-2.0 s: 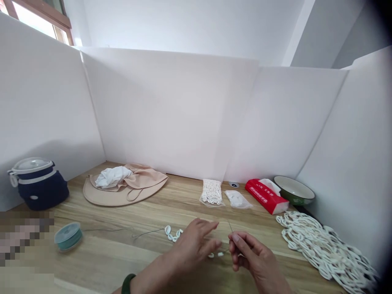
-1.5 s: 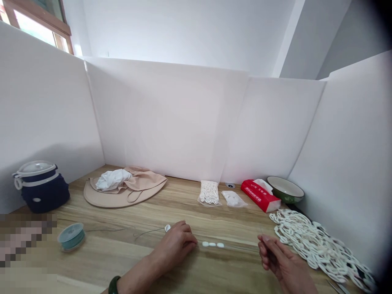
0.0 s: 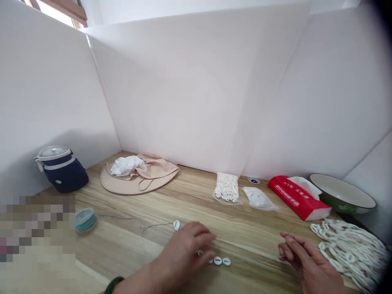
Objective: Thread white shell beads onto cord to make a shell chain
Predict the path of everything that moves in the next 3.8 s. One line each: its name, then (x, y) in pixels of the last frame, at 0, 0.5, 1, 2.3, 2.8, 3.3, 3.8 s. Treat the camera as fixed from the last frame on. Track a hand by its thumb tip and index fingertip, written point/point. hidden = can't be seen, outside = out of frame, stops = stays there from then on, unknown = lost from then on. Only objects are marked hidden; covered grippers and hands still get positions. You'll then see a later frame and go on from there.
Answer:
white shell bead chain on cord: (208, 259) (197, 249) (198, 249) (190, 244) (166, 251) (222, 273) (234, 270)
left hand: (213, 256)/(220, 240) (171, 217)/(182, 214) (165, 204)/(169, 206) (159, 181)/(160, 186) (154, 181)/(156, 186) (168, 194)/(171, 194) (227, 231)/(233, 235)

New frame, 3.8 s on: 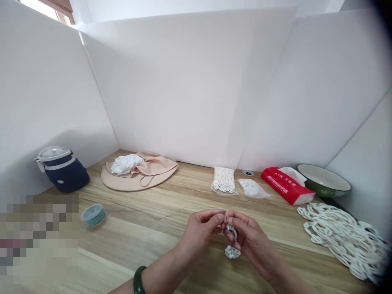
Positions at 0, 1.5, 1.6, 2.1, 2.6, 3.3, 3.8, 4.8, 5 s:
white shell bead chain on cord: (232, 244) (213, 235) (217, 231) (218, 238) (222, 239) (232, 217) (227, 201) (220, 195) (222, 193)
left hand: (226, 213)/(230, 217) (209, 191)/(209, 196) (210, 190)/(211, 196) (221, 193)/(223, 198) (210, 196)/(212, 200) (234, 195)/(238, 204) (233, 184)/(234, 188) (221, 170)/(223, 177) (223, 175)/(224, 180)
right hand: (226, 216)/(225, 225) (231, 226)/(229, 231) (229, 225)/(228, 229) (218, 223)/(214, 225) (226, 219)/(222, 225) (234, 196)/(232, 196) (237, 183)/(234, 185) (230, 186)/(228, 192) (233, 186)/(231, 190)

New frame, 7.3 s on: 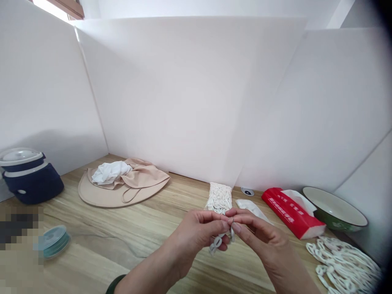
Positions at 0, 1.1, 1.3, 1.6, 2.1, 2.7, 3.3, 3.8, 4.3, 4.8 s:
white shell bead chain on cord: (220, 241) (213, 256) (216, 261) (222, 261) (217, 249) (218, 245) (222, 241) (217, 242) (214, 250) (223, 252)
left hand: (233, 223)/(235, 229) (234, 242)/(232, 240) (236, 242)/(233, 244) (238, 235)/(231, 243) (235, 224)/(231, 236) (230, 222)/(230, 237) (222, 224)/(225, 243) (218, 221)/(218, 240) (223, 225)/(228, 218) (226, 234)/(237, 226)
right hand: (233, 224)/(230, 226) (230, 225)/(227, 233) (232, 226)/(229, 235) (232, 223)/(224, 220) (232, 224)/(231, 232) (229, 228)/(230, 229) (229, 232)/(225, 234) (226, 233)/(224, 241) (223, 235)/(228, 246) (229, 226)/(232, 236)

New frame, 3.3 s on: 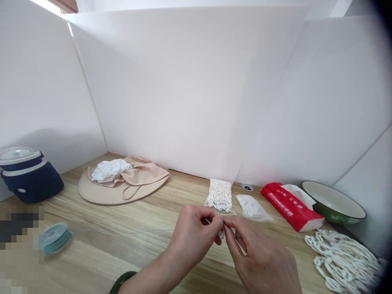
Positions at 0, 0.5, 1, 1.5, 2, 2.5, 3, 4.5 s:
white shell bead chain on cord: (220, 235) (216, 235) (213, 244) (222, 245) (223, 232) (219, 238) (207, 238) outside
left hand: (221, 218)/(224, 236) (217, 216)/(217, 234) (222, 220)/(227, 212) (225, 228)/(236, 220) (220, 221)/(224, 228) (227, 221)/(225, 225) (218, 209)/(216, 216) outside
right hand: (228, 225)/(224, 228) (225, 226)/(223, 235) (222, 229)/(227, 239) (228, 220)/(231, 229) (228, 220)/(231, 230) (228, 226)/(228, 236) (239, 217)/(242, 232) outside

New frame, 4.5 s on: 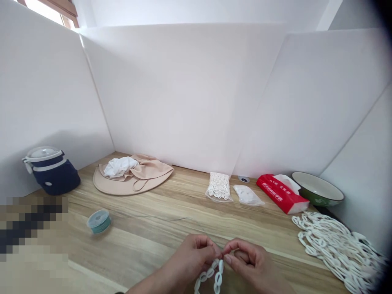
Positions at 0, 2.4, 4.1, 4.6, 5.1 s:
white shell bead chain on cord: (209, 278) (262, 252) (211, 248) (208, 246) (213, 266)
left hand: (223, 252)/(219, 259) (103, 205)/(115, 190) (215, 226)/(218, 234) (213, 230)/(215, 237) (216, 256)/(218, 263)
right hand: (222, 253)/(223, 258) (274, 237)/(275, 242) unknown

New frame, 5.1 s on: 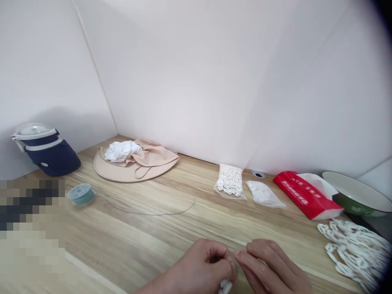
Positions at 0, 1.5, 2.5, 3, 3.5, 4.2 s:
white shell bead chain on cord: (225, 287) (223, 281) (235, 286) (236, 287) (232, 289) (234, 280)
left hand: (229, 273)/(232, 283) (235, 250)/(233, 259) (235, 250)/(231, 254) (235, 258)/(236, 266) (231, 252)/(236, 261) (231, 250)/(235, 257)
right hand: (248, 263)/(237, 257) (244, 257)/(239, 258) (252, 241)/(252, 237) (238, 249)/(236, 255) (240, 242)/(240, 233) (232, 252)/(231, 263)

